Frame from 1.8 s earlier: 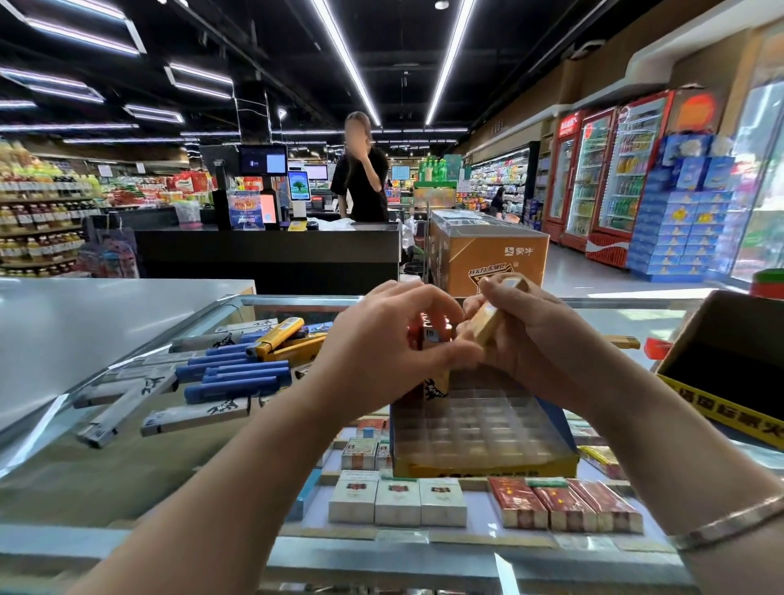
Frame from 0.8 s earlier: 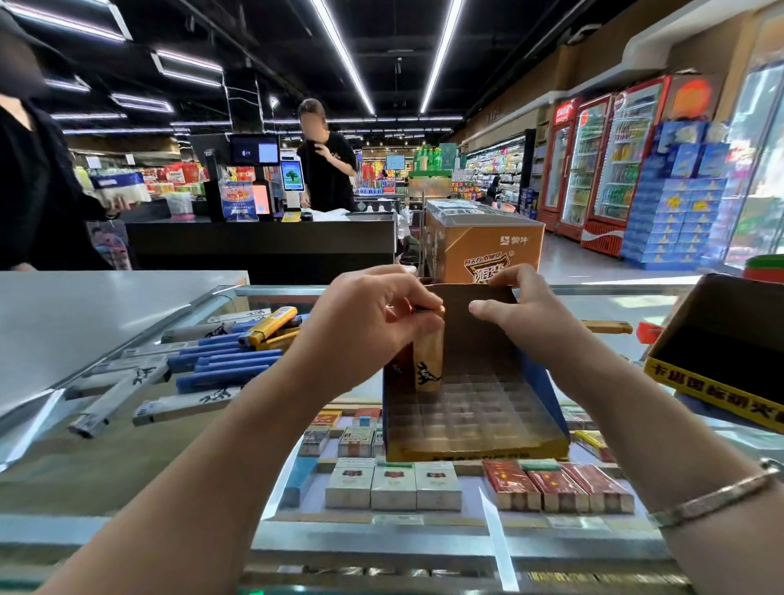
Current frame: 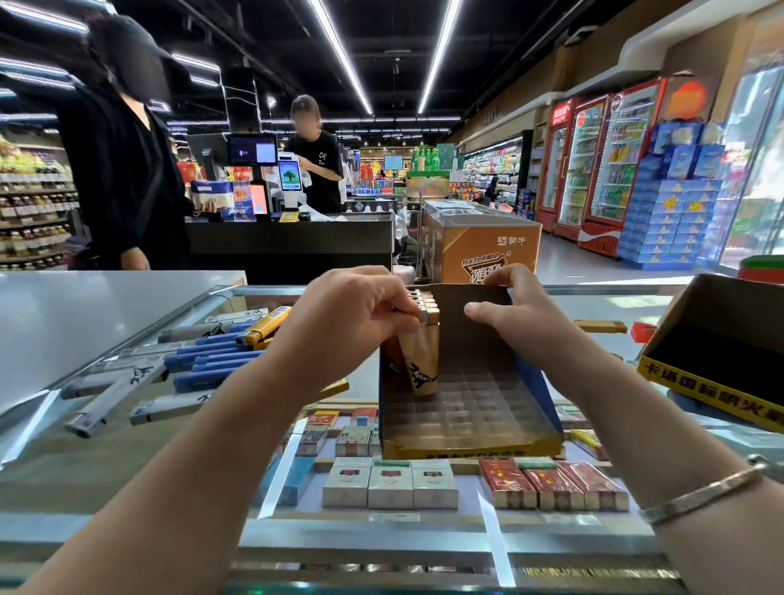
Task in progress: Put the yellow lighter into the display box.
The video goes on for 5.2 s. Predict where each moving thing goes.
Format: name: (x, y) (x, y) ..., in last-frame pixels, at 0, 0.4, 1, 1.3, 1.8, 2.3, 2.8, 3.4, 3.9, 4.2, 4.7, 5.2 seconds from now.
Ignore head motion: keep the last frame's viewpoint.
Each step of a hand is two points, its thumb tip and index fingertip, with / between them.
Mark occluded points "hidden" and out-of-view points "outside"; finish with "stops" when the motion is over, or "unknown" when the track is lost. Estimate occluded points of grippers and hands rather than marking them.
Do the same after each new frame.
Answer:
tan-yellow lighter: (420, 353) (428, 352) (437, 347) (446, 350) (445, 348) (446, 332) (442, 330) (437, 333) (437, 333) (437, 333) hidden hidden
tan-yellow lighter: hidden hidden (598, 376) (598, 376) hidden hidden hidden (493, 290) (446, 281) (438, 298) (443, 331) (439, 332)
tan-yellow lighter: hidden hidden (627, 387) (627, 387) hidden hidden hidden (529, 277) (501, 314) (514, 306) (510, 310) (509, 313)
tan-yellow lighter: (599, 326) (599, 326) (599, 326) (599, 326) (599, 326) (569, 310) (547, 299) (526, 191) (491, 223) (496, 215) (489, 207) (497, 215)
left hand: (419, 321)/(421, 313) (442, 343)/(444, 322) (466, 360)/(468, 305) (472, 357)/(473, 302) (470, 355)/(467, 303) (472, 344)/(467, 296) (467, 345)/(466, 294) (462, 329)/(458, 273) (450, 279)/(453, 265) (431, 281)/(441, 254) (448, 328)/(459, 315) (438, 315)/(459, 292)
right hand: (463, 299)/(482, 277) (462, 299)/(481, 277) (616, 314)/(592, 316) (614, 339)/(613, 350) (548, 365)/(548, 355) (580, 325)/(574, 314) (574, 334)/(565, 318) (492, 236)/(497, 241) (462, 277)/(461, 289) (469, 272)/(473, 288) (463, 279)/(469, 287) (463, 278)/(470, 287)

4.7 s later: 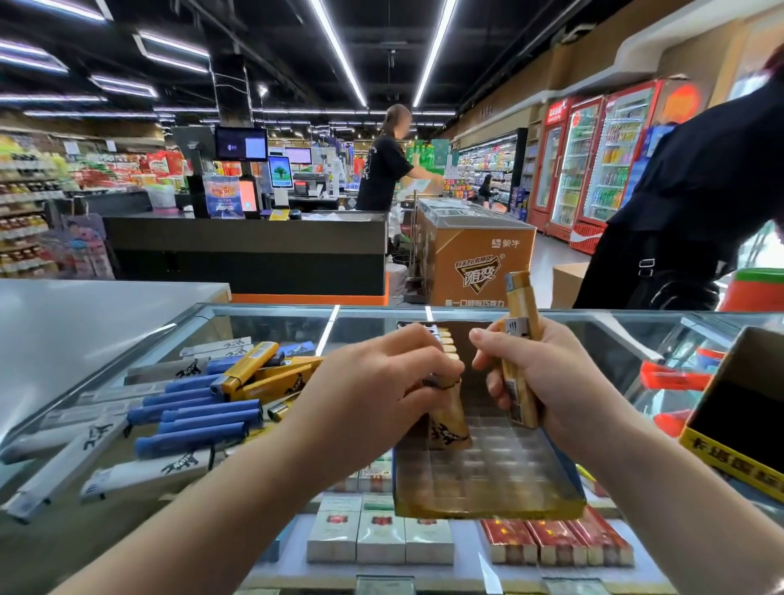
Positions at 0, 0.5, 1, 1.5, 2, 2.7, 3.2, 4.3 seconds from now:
tan-yellow lighter: (522, 374) (521, 377) (519, 380) (514, 366) (455, 357) (393, 312) (404, 385) (451, 431)
tan-yellow lighter: (523, 317) (526, 319) (521, 320) (540, 311) (523, 313) (522, 330) (519, 332) (512, 332)
left hand: (453, 397)/(464, 377) (441, 379)/(465, 351) (446, 385)/(466, 366) (456, 401)/(473, 354) (478, 386)/(471, 333) (393, 311)/(412, 282) (392, 383)/(412, 336) (482, 413)/(497, 363)
right hand: (468, 329)/(475, 339) (468, 328)/(475, 339) (465, 330)/(471, 344) (487, 293)/(483, 346) (475, 327)/(466, 336) (486, 301)/(478, 337) (484, 301)/(474, 340) (471, 318)/(462, 349)

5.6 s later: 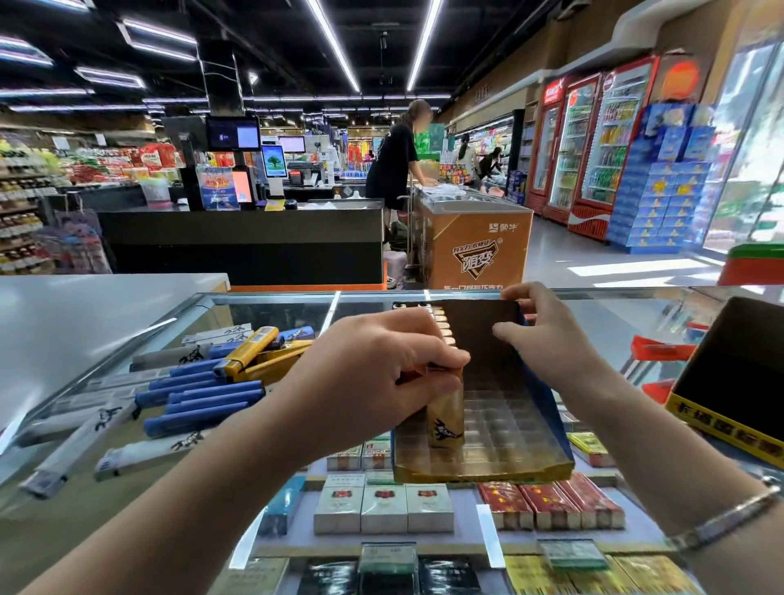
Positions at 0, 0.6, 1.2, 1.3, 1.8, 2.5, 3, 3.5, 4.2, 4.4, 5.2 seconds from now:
cardboard lighter display box: (479, 395) (478, 394) (478, 394) (477, 394) (429, 398) (407, 387) (409, 389) (411, 392) (413, 392) (418, 391) (446, 397)
tan-yellow lighter: (445, 405) (446, 405) (384, 414) stops
red lighter: hidden hidden hidden hidden hidden hidden hidden hidden (507, 342) (506, 366) (434, 301)
left hand: (461, 382)/(478, 361) (468, 375)/(473, 363) (432, 315)/(441, 291) (401, 327)/(399, 283) (369, 361)/(374, 316) (337, 369)/(357, 317) (344, 367)/(354, 313) (346, 367)/(352, 310) (348, 366)/(357, 312) (353, 366)/(358, 312) (380, 279)/(395, 263)
right hand: (491, 317)/(498, 290) (491, 318)/(496, 291) (512, 321)/(495, 293) (517, 314)/(496, 294) (555, 294)/(531, 281) (444, 334)/(449, 351) (481, 364)/(486, 326) (515, 318)/(519, 300) (523, 362)/(524, 342) (516, 388)/(517, 363) (474, 318)/(435, 297)

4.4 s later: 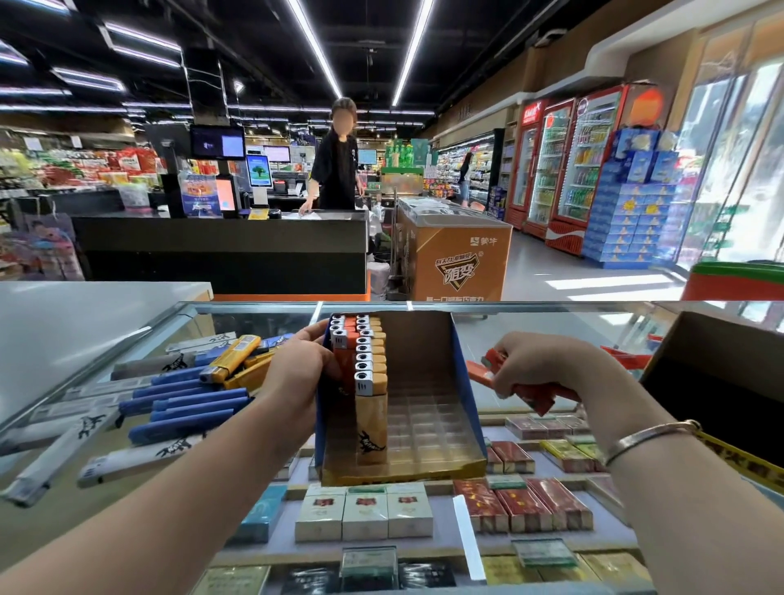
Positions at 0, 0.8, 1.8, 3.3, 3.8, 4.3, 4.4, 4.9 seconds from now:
cardboard lighter display box: (399, 399) (425, 402) stops
red lighter: (483, 374) (415, 313) (364, 364) hidden (359, 382) hidden hidden hidden
red lighter: hidden (485, 333) (468, 333) (421, 313) (353, 300) (360, 367) (359, 370) (360, 378)
red lighter: hidden hidden hidden (446, 314) (470, 310) (465, 323) (465, 323) (460, 327)
red lighter: hidden (501, 372) (478, 374) hidden hidden hidden hidden hidden
left hand: (337, 375)/(344, 323) (365, 291)/(379, 276) (370, 348)/(383, 330) (430, 339)/(426, 317) (368, 318)/(359, 250) (373, 361)/(373, 342) (370, 364)/(373, 346) (383, 342)/(377, 348)
right hand: (492, 395)/(494, 372) (452, 329)/(417, 309) (439, 335)/(423, 317) (417, 280)/(434, 267) (439, 279)/(452, 273) (435, 294)/(447, 288) (435, 295)/(446, 288) (423, 295)/(440, 296)

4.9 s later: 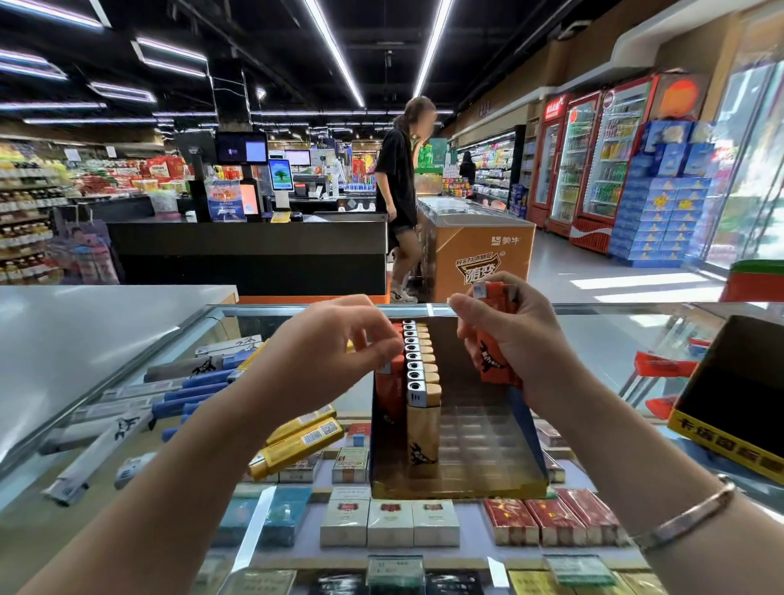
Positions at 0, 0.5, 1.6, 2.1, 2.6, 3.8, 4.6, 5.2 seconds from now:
red lighter: (492, 334) (477, 373) (388, 386) (388, 397) (386, 401) (388, 409) hidden hidden
red lighter: hidden (478, 329) (499, 353) (498, 354) (495, 346) (457, 354) (367, 361) (392, 411)
left hand: (411, 349)/(405, 354) (445, 337)/(454, 308) (391, 359)/(410, 343) (392, 385)/(419, 373) (413, 361)/(414, 364) (455, 342)/(448, 347) (369, 332)/(375, 323) (407, 382)/(416, 364)
right hand: (452, 299)/(469, 301) (429, 335)/(441, 325) (471, 273)/(468, 308) (467, 272)/(467, 311) (503, 259)/(450, 304) (429, 301)/(429, 327) (433, 332)/(434, 314) (433, 337)/(429, 326)

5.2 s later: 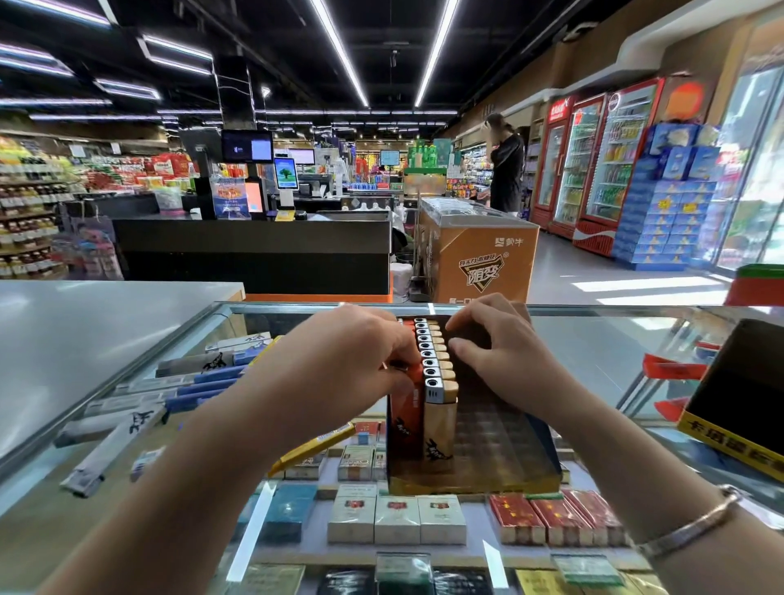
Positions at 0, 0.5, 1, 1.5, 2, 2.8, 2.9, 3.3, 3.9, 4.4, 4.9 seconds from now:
cardboard lighter display box: (470, 407) (470, 407) (488, 403) (496, 400) stops
red lighter: (405, 409) (405, 409) (433, 407) (433, 407) (433, 407) (433, 407) (433, 407) (433, 407) (433, 407) (433, 407) hidden
bunch of yellow lighters: (283, 364) (283, 364) (283, 364) (283, 364) (283, 364) (313, 373) (315, 371) (329, 374) (344, 364) (322, 336) (361, 303)
left hand: (421, 380)/(430, 362) (411, 385)/(419, 376) (429, 388)/(425, 319) (381, 359)/(376, 322) (383, 383)/(393, 364) (317, 364)/(309, 349) (327, 367)/(311, 353) (353, 371)/(336, 350) (368, 389)/(348, 364) (347, 337)/(337, 327) (387, 308)/(379, 304)
right hand: (445, 336)/(441, 325) (476, 317)/(465, 305) (527, 341)/(496, 310) (528, 335)/(506, 310) (528, 335)/(504, 310) (528, 337)/(504, 314) (529, 337)/(504, 313) (527, 334)/(504, 311) (528, 338)/(504, 314) (527, 337)/(505, 314) (399, 360)/(391, 330)

